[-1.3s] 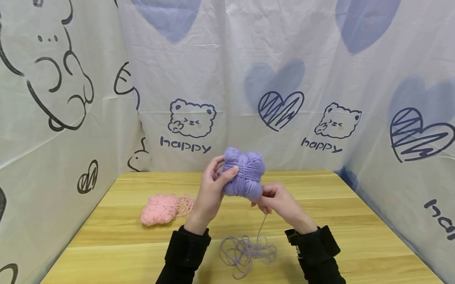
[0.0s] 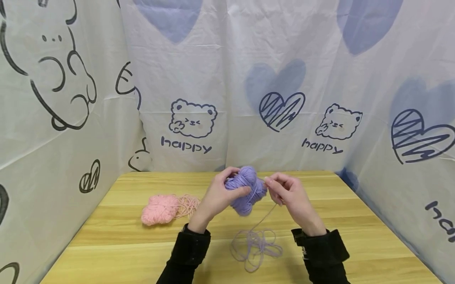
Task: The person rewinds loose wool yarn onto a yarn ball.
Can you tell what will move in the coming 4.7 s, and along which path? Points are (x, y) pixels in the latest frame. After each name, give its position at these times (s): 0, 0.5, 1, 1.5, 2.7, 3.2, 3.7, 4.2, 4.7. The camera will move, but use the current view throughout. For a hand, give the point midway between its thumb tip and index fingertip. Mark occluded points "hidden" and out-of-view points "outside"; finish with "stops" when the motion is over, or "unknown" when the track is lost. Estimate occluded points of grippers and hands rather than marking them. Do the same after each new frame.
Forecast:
purple yarn ball: (245, 190) (238, 176) (237, 171) (238, 175) (249, 199) (247, 192) (244, 178) (240, 174) (246, 188)
left hand: (246, 182) (234, 168) (228, 164) (227, 167) (245, 188) (246, 185) (238, 173) (229, 167) (237, 178)
right hand: (264, 185) (249, 195) (243, 201) (247, 203) (264, 195) (265, 189) (255, 199) (247, 204) (259, 209)

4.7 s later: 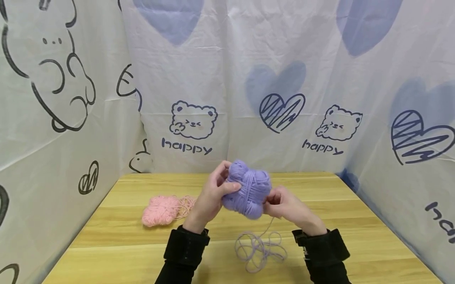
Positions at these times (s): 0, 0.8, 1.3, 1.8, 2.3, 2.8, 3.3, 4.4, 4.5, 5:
purple yarn ball: (247, 189) (252, 204) (248, 192) (245, 181) (241, 175) (244, 177) (248, 192) (245, 186) (244, 182) (240, 175)
left hand: (237, 179) (249, 194) (246, 186) (240, 175) (234, 170) (233, 169) (240, 180) (242, 179) (239, 176) (232, 169)
right hand: (260, 210) (268, 193) (265, 190) (254, 200) (248, 205) (249, 207) (260, 205) (261, 190) (258, 193) (247, 202)

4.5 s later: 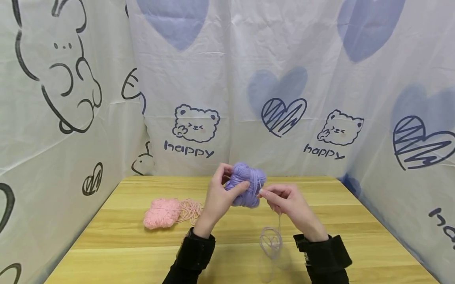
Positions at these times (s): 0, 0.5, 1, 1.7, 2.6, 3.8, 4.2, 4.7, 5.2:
purple yarn ball: (246, 185) (242, 177) (243, 177) (253, 204) (245, 184) (251, 197) (257, 206) (246, 183) (242, 176)
left hand: (241, 179) (234, 171) (232, 170) (249, 192) (241, 178) (245, 186) (255, 197) (241, 179) (231, 170)
right hand: (260, 195) (249, 205) (251, 205) (267, 204) (258, 201) (264, 207) (270, 194) (259, 196) (250, 206)

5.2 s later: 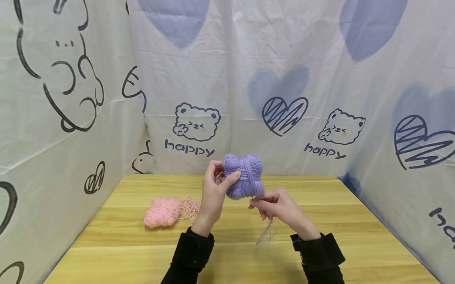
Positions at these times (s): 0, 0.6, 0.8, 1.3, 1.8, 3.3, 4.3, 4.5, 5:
purple yarn ball: (243, 176) (254, 203) (254, 207) (249, 189) (245, 177) (251, 200) (247, 178) (250, 186) (255, 212)
left hand: (232, 170) (249, 190) (252, 195) (245, 183) (236, 172) (251, 189) (233, 169) (239, 174) (256, 195)
right hand: (251, 205) (265, 209) (267, 197) (262, 195) (254, 204) (267, 193) (257, 206) (262, 208) (270, 200)

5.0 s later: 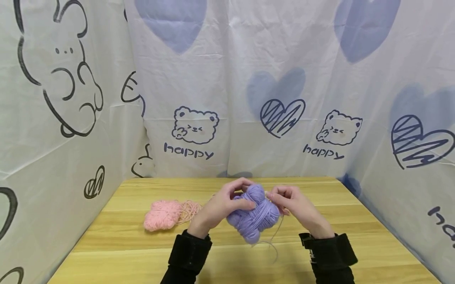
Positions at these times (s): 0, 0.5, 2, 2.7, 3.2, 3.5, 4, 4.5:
purple yarn ball: (253, 213) (247, 196) (253, 210) (250, 203) (246, 189) (243, 183) (248, 185) (248, 186)
left hand: (255, 197) (243, 185) (250, 195) (250, 191) (243, 180) (235, 174) stops
right hand: (269, 201) (264, 196) (268, 201) (268, 192) (261, 198) (256, 205) (262, 214) (254, 191)

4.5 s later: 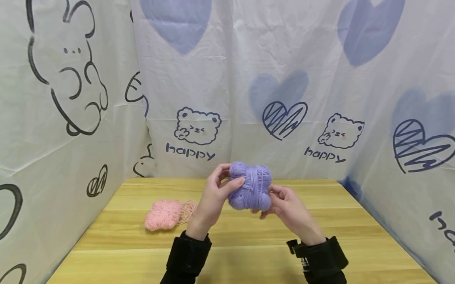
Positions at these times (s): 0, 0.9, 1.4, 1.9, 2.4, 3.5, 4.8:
purple yarn ball: (250, 186) (262, 194) (282, 200) (297, 203) (303, 205) (305, 216) (307, 217)
pink yarn ball: (164, 215) (164, 215) (164, 215) (164, 215) (164, 215) (165, 215) (174, 196)
left hand: (239, 175) (233, 183) (230, 186) (227, 186) (220, 185) (169, 198) (172, 189)
right hand: (256, 192) (264, 194) (282, 200) (298, 202) (303, 206) (308, 217) (299, 193)

